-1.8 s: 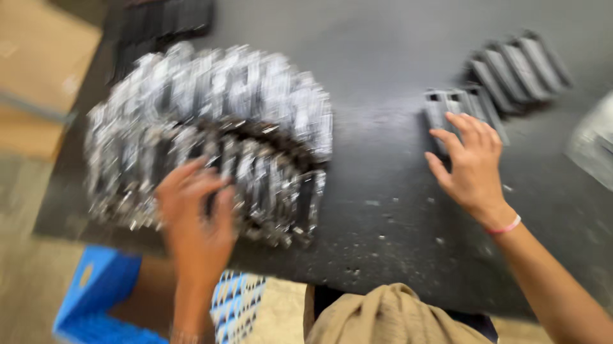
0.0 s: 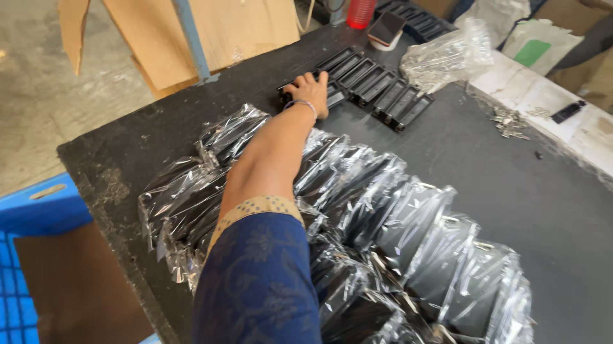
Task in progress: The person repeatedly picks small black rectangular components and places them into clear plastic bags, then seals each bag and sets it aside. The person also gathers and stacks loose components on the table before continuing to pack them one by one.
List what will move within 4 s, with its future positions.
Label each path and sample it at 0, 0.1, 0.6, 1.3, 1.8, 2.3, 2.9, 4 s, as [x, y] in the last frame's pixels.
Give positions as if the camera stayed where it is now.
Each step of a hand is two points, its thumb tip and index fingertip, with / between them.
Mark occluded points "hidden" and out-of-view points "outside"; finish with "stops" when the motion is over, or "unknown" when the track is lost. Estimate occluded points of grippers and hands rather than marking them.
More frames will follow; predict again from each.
bunch of black rectangular components: [314, 96] [311, 97] [397, 53] outside outside outside outside outside
left hand: [323, 113]/[323, 70] [321, 115]/[318, 71] [381, 93]/[398, 32] outside/[521, 318] outside/[508, 331] outside outside outside
right hand: [488, 332]/[496, 314] [489, 333]/[497, 314] [469, 340]/[474, 315] outside outside outside outside outside

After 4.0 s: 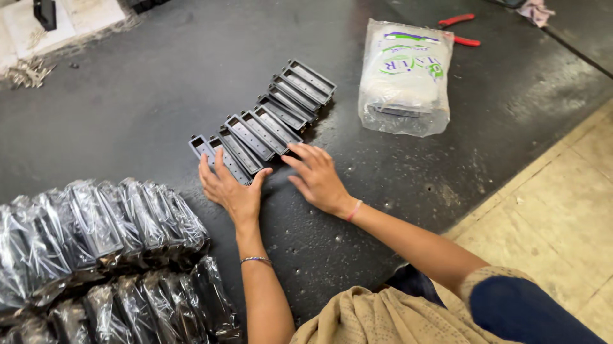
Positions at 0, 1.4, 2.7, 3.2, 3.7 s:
small clear plastic bag: hidden hidden [355, 159] [312, 218] [312, 234]
small clear plastic bag: hidden hidden [384, 155] [376, 146] [358, 154]
left hand: [268, 168]/[220, 151] [230, 171]/[210, 164] [345, 180]/[335, 171] [279, 218]/[278, 211] [274, 244]/[273, 235]
right hand: [295, 175]/[289, 154] [403, 82]/[408, 79] [349, 187]/[351, 182] [374, 108]/[381, 101] [358, 192]/[353, 162]

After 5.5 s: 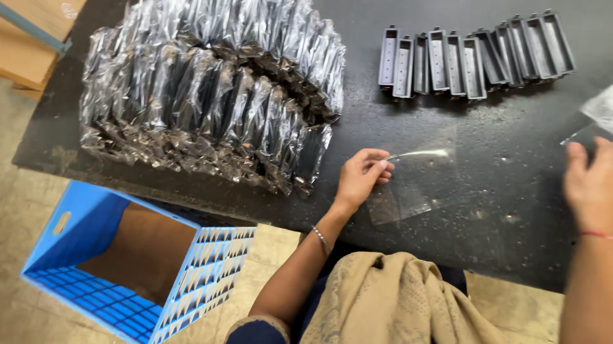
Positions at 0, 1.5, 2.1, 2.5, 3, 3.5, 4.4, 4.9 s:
small clear plastic bag: [410, 182] [406, 220] [402, 221] [415, 176] [392, 186] [391, 185] [373, 199] [414, 142]
left hand: [383, 162]/[386, 155] [394, 179]/[394, 180] [393, 171]/[394, 169] [397, 121]/[400, 126] [396, 132]/[398, 133] [383, 122]/[389, 132] [399, 135]/[404, 152] [414, 177]/[420, 182]
right hand: [571, 148]/[592, 139] [424, 187]/[423, 187] [426, 181]/[426, 181] [424, 112]/[424, 129] [407, 129]/[404, 139] [418, 134]/[412, 142] [401, 183]/[387, 182] [394, 144]/[403, 124]

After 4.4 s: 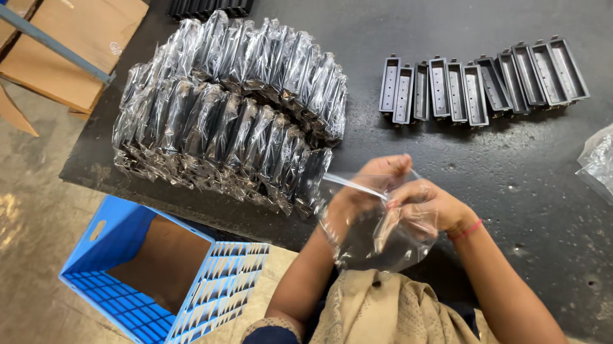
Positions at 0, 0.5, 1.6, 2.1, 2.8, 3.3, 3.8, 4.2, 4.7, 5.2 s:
black rectangular component: [493, 85] [493, 85] [493, 85] [493, 85] [493, 85] [483, 189] [451, 223] [442, 194] [435, 187] [419, 186]
small clear plastic bag: [375, 222] [418, 165] [389, 185] [384, 162] [389, 161] [389, 162] [399, 173] [418, 185] [409, 183] [410, 189]
left hand: [402, 159]/[408, 175] [422, 201]/[429, 206] [347, 172]/[342, 165] [416, 209]/[400, 164] [408, 185]/[413, 165] [411, 184]/[417, 167] [425, 202]/[429, 180] [450, 234]/[456, 207] [405, 230]/[424, 206] [425, 246]/[444, 226]
right hand: [404, 207]/[390, 205] [394, 168]/[403, 149] [404, 227]/[411, 178] [408, 226]/[413, 177] [464, 142]/[479, 121] [503, 207]/[509, 214] [484, 238]/[482, 242] [466, 231]/[461, 228] [460, 222]/[454, 218] [439, 224]/[439, 214]

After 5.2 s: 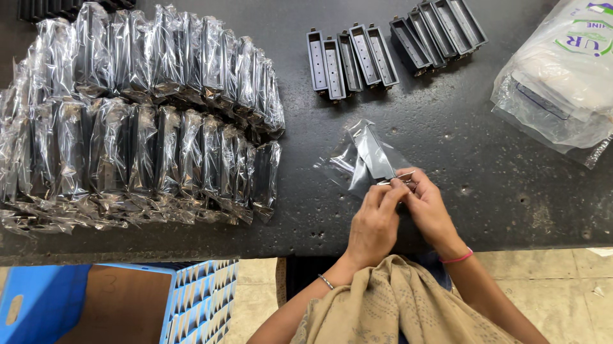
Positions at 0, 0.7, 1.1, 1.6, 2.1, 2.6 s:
black rectangular component: [374, 156] [355, 166] [355, 181] [355, 193] [353, 194] [355, 186]
small clear plastic bag: [364, 161] [357, 173] [360, 176] [357, 196] [352, 190] [351, 185]
left hand: [391, 210]/[404, 187] [376, 190]/[380, 175] [367, 185]/[366, 173] [361, 169]/[329, 144] [347, 155]/[345, 159] [321, 156]/[315, 154]
right hand: [396, 185]/[393, 176] [398, 190]/[389, 181] [432, 190]/[422, 184] [429, 184]/[420, 179] [398, 186]/[395, 169] [376, 188]/[370, 176]

